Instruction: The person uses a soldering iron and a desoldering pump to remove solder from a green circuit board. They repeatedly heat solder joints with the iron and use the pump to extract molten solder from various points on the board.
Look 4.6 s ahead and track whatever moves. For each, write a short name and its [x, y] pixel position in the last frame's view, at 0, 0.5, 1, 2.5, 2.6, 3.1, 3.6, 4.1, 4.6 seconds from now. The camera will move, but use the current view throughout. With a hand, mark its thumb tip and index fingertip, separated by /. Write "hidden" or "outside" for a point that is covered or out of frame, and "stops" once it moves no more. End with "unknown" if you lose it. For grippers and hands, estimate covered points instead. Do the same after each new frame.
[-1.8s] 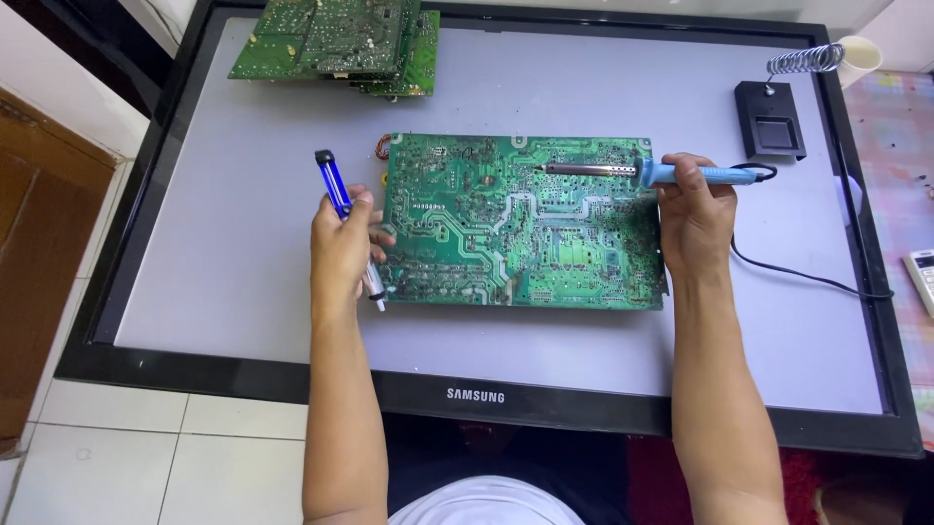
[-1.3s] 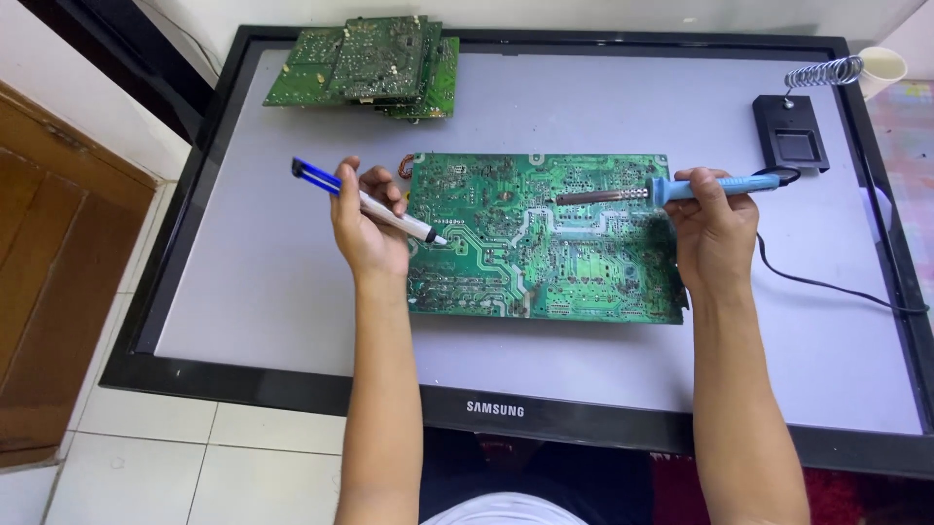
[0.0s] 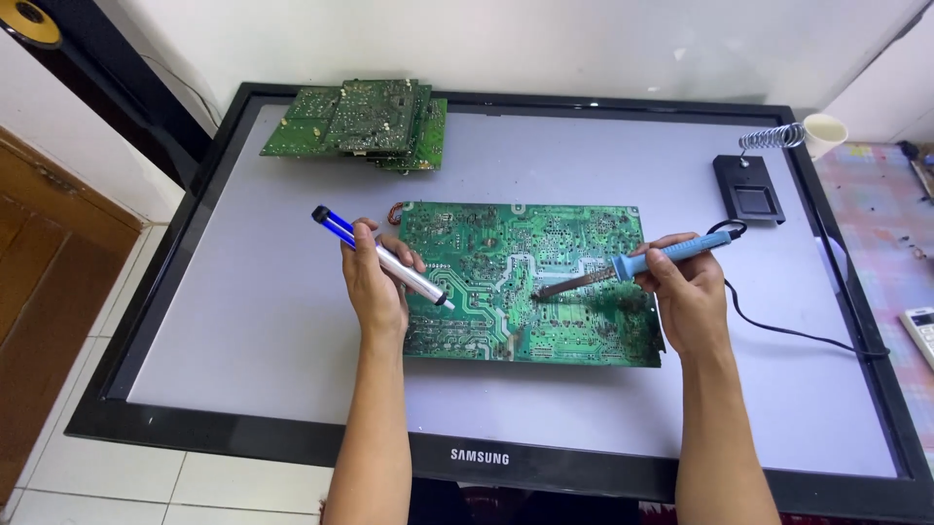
light blue soldering iron: [626, 267] [623, 266] [623, 267] [625, 267] [624, 271] [627, 275] [623, 281] [589, 263] [615, 259]
blue and silver desoldering pump: [382, 257] [378, 255] [379, 256] [376, 249] [377, 248] [377, 248] [390, 247] [401, 248] [417, 248]
left hand: [354, 229]/[371, 227] [356, 231]/[365, 225] [357, 232]/[365, 225] [360, 230]/[369, 221] [361, 230]/[369, 221] [360, 232]/[370, 221] [380, 232]/[384, 218] [399, 234]/[400, 221] [415, 238]/[414, 222]
right hand: [651, 251]/[653, 246] [648, 250]/[654, 246] [649, 251]/[651, 247] [644, 255]/[656, 249] [640, 259]/[656, 254] [644, 273]/[658, 264] [637, 282]/[651, 274] [583, 263]/[592, 249] [612, 249]/[628, 245]

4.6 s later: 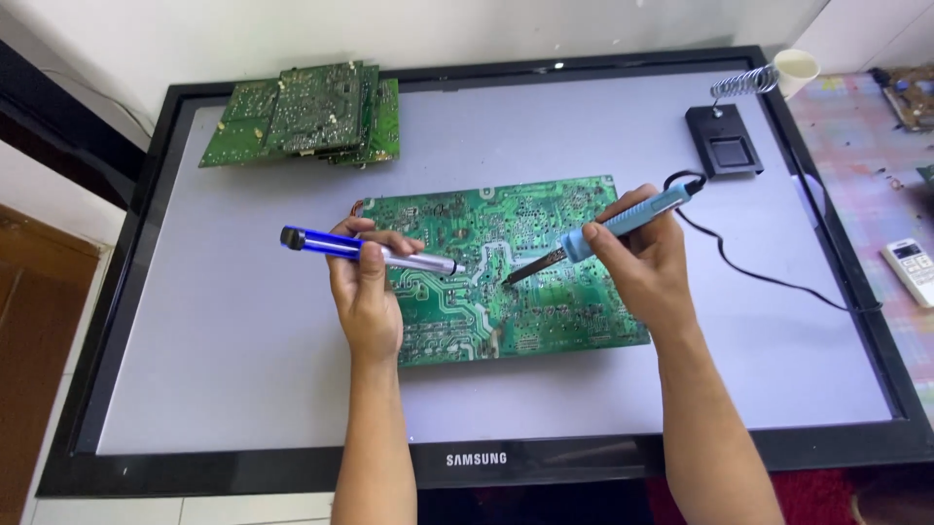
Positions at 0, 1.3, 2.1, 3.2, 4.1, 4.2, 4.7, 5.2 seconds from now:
light blue soldering iron: [590, 238] [590, 240] [588, 240] [612, 238] [628, 230] [622, 229] [602, 222] [585, 226]
blue and silver desoldering pump: [376, 254] [383, 254] [367, 257] [451, 253] [460, 252] [444, 254] [384, 274] [441, 264]
left hand: [371, 244]/[370, 225] [360, 243]/[393, 239] [339, 250]/[377, 244] [446, 244]/[475, 246] [492, 251]/[489, 243] [478, 251]/[472, 238] [313, 278]/[392, 293] [434, 253]/[462, 258]
right hand: [585, 228]/[602, 221] [586, 228]/[601, 222] [584, 225]/[606, 222] [615, 217]/[631, 219] [641, 210]/[657, 211] [636, 209]/[651, 210] [615, 207]/[624, 206] [595, 216]/[601, 210]

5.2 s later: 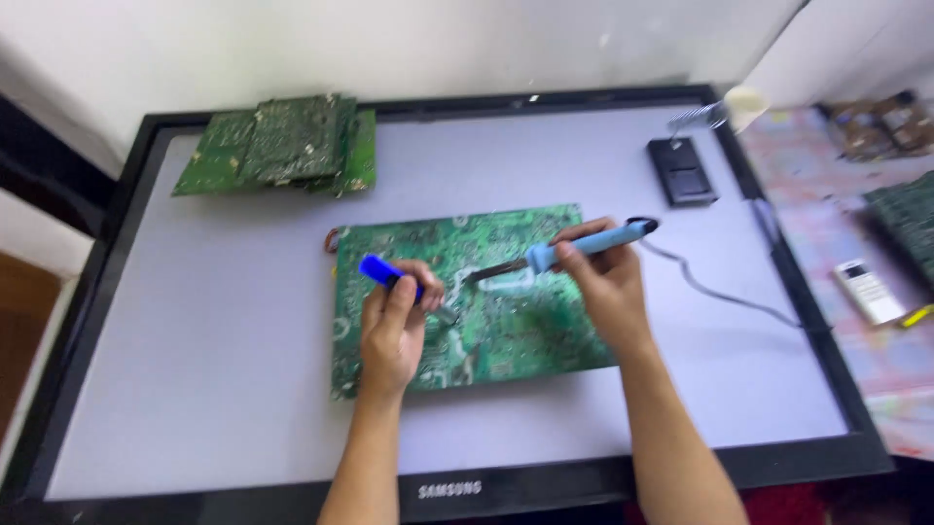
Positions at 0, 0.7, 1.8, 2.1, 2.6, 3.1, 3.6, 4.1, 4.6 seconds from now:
light blue soldering iron: [549, 255] [543, 259] [539, 269] [536, 268] [543, 270] [537, 267] [513, 266] [510, 245] [520, 250]
blue and silver desoldering pump: [410, 289] [410, 292] [367, 282] [365, 278] [367, 282] [359, 279] [357, 279] [354, 281] [371, 247]
left hand: [403, 278]/[431, 283] [409, 283]/[434, 287] [353, 272]/[387, 269] [355, 269]/[389, 265] [351, 272]/[386, 268] [343, 269]/[379, 265] [341, 266]/[376, 264] [338, 269]/[372, 264] [362, 238]/[396, 234]
right hand: [557, 245]/[563, 240] [554, 252]/[561, 252] [539, 257]/[555, 257] [535, 263]/[551, 259] [547, 269]/[560, 264] [541, 261]/[553, 257] [515, 263]/[519, 258] [509, 232]/[517, 226] [518, 239]/[528, 234]

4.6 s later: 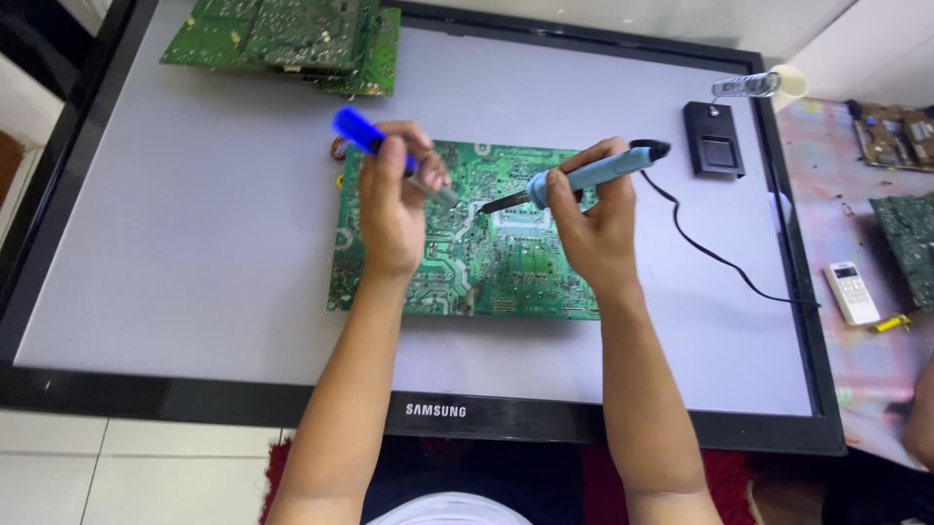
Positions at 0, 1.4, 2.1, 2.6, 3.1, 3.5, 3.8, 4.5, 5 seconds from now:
light blue soldering iron: [555, 184] [593, 175] [582, 175] [579, 179] [580, 176] [582, 177] [571, 177] [561, 177] [549, 180]
blue and silver desoldering pump: [397, 155] [444, 161] [368, 149] [387, 171] [415, 165] [390, 161] [386, 160] [387, 158] [394, 161]
left hand: [389, 142]/[426, 144] [447, 144]/[476, 151] [350, 142]/[397, 148] [341, 144]/[402, 184] [423, 147]/[451, 163] [388, 140]/[416, 159] [382, 138]/[411, 155] [383, 139]/[412, 153] [386, 139]/[418, 154]
right hand: [555, 171]/[568, 167] [601, 151]/[613, 154] [590, 152]/[604, 155] [585, 156]/[602, 158] [589, 154]/[606, 156] [593, 152]/[608, 156] [573, 155]/[596, 158] [561, 154]/[588, 159] [546, 160]/[567, 160]

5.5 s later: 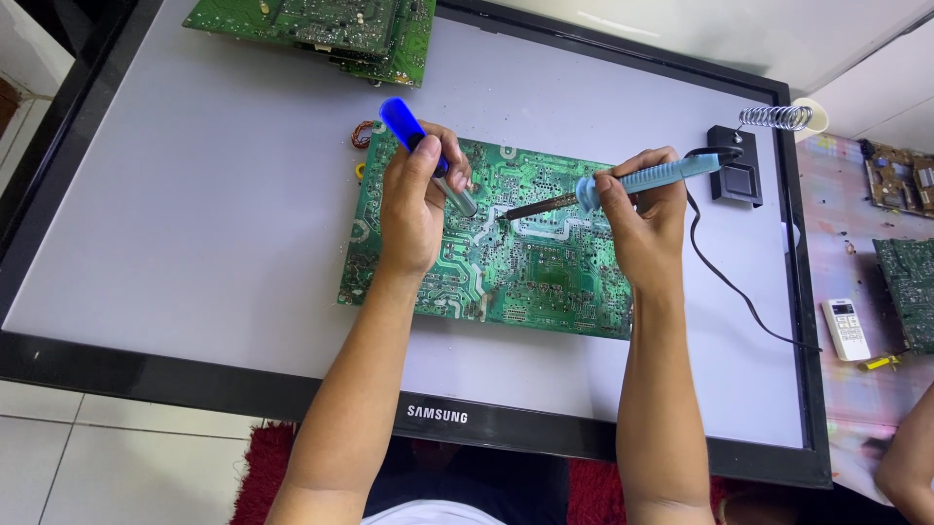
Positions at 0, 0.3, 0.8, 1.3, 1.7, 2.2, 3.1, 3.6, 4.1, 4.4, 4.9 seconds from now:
light blue soldering iron: [600, 188] [600, 193] [599, 195] [625, 187] [640, 187] [612, 191] [610, 194] [609, 188] [604, 192] [579, 197] [607, 186]
blue and silver desoldering pump: [432, 160] [443, 158] [456, 158] [477, 161] [492, 160] [412, 170] [434, 161] [412, 155] [425, 159] [428, 161] [433, 161]
left hand: [426, 141]/[455, 155] [441, 139]/[466, 154] [453, 137]/[479, 152] [481, 147]/[503, 163] [524, 163]/[523, 162] [348, 141]/[422, 192] [434, 138]/[461, 160] [406, 131]/[435, 151] [418, 136]/[447, 155] [421, 137]/[447, 155] [428, 139]/[457, 156]
right hand: [596, 175]/[619, 174] [592, 181]/[619, 177] [594, 189]/[614, 182] [626, 173]/[646, 173] [644, 170]/[667, 173] [617, 172]/[636, 174] [617, 171]/[635, 173] [613, 165]/[638, 171] [605, 165]/[634, 172] [578, 174]/[607, 179] [613, 161]/[638, 175]

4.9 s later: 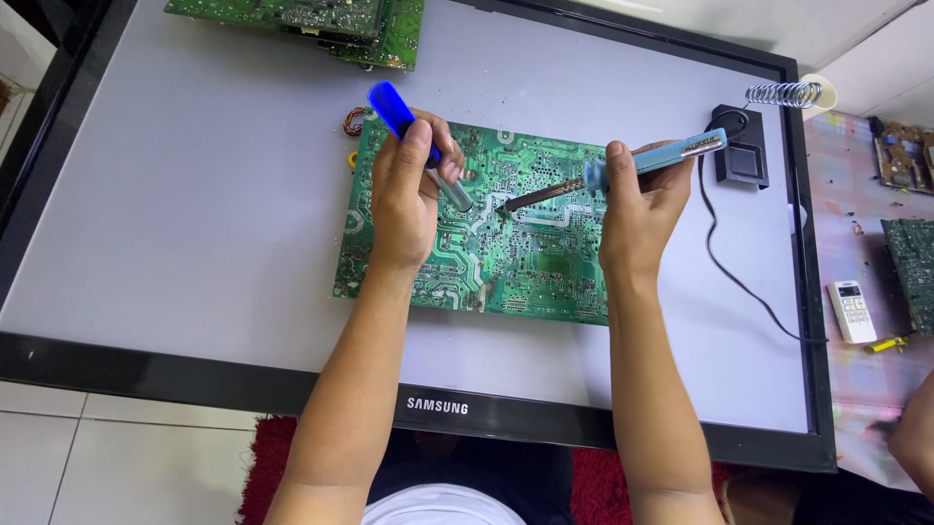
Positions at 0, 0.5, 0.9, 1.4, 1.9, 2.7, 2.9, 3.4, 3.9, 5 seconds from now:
light blue soldering iron: [607, 171] [601, 175] [609, 172] [604, 175] [620, 175] [618, 171] [615, 172] [636, 169] [620, 176] [610, 199]
blue and silver desoldering pump: [425, 149] [429, 149] [436, 151] [454, 153] [461, 152] [407, 144] [404, 163] [427, 148] [400, 146] [434, 136]
left hand: [418, 126]/[449, 143] [422, 127]/[453, 144] [429, 131]/[461, 146] [448, 132]/[478, 147] [454, 133]/[485, 147] [430, 125]/[437, 136] [363, 141]/[424, 187] [441, 136]/[466, 141] [399, 123]/[422, 139] [429, 120]/[448, 130]
right hand: [614, 144]/[639, 159] [600, 149]/[630, 157] [617, 141]/[637, 157] [603, 149]/[629, 157] [629, 146]/[647, 154] [633, 143]/[648, 154] [628, 146]/[644, 154] [658, 140]/[671, 150] [632, 147]/[652, 153] [623, 208]/[631, 196]

